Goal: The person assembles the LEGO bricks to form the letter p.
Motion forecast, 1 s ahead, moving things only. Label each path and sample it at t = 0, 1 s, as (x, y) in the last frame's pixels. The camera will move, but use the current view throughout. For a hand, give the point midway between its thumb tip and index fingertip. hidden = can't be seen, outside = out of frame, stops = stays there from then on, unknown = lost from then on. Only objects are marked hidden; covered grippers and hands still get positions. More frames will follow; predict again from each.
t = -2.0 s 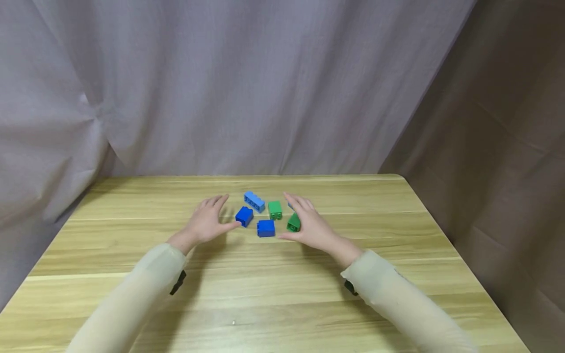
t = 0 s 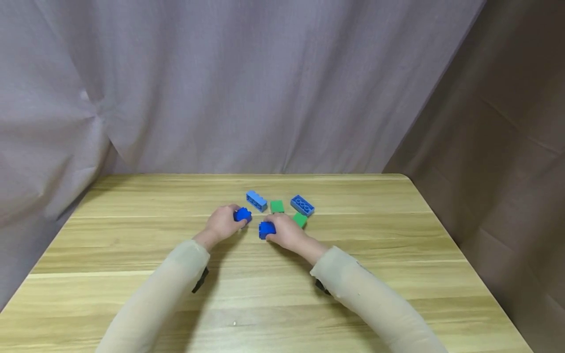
dark blue square brick: (267, 229) (295, 223)
left hand: (254, 214) (242, 220)
right hand: (274, 227) (302, 220)

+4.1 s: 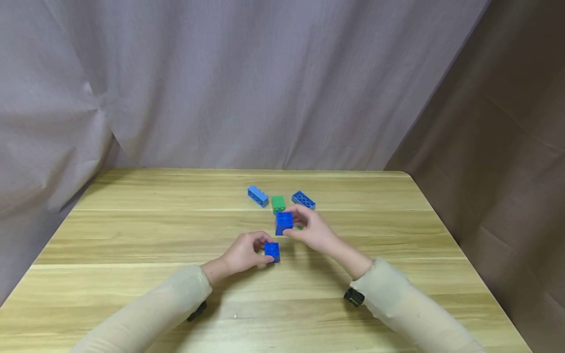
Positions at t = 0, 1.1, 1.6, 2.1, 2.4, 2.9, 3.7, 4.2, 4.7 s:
dark blue square brick: (284, 223) (275, 242) stops
right hand: (292, 221) (283, 240) (282, 243) stops

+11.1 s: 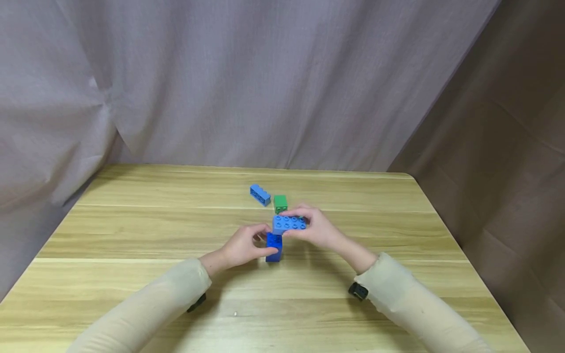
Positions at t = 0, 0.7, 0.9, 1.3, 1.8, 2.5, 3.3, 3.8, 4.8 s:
light blue long brick: (290, 225) (285, 233) stops
right hand: (291, 223) (285, 232) (285, 234) (284, 235) (284, 236) (280, 233) (293, 236) (293, 236) (316, 215)

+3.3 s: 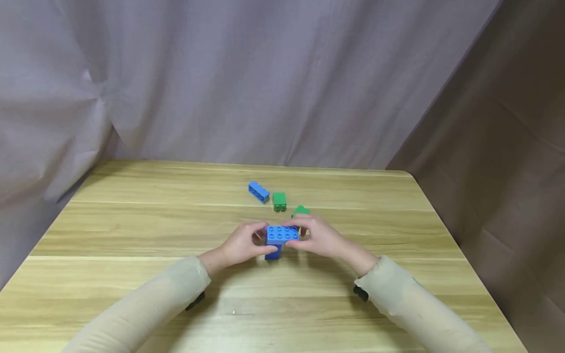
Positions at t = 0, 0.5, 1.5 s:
right hand: (292, 235) (292, 234) (315, 214)

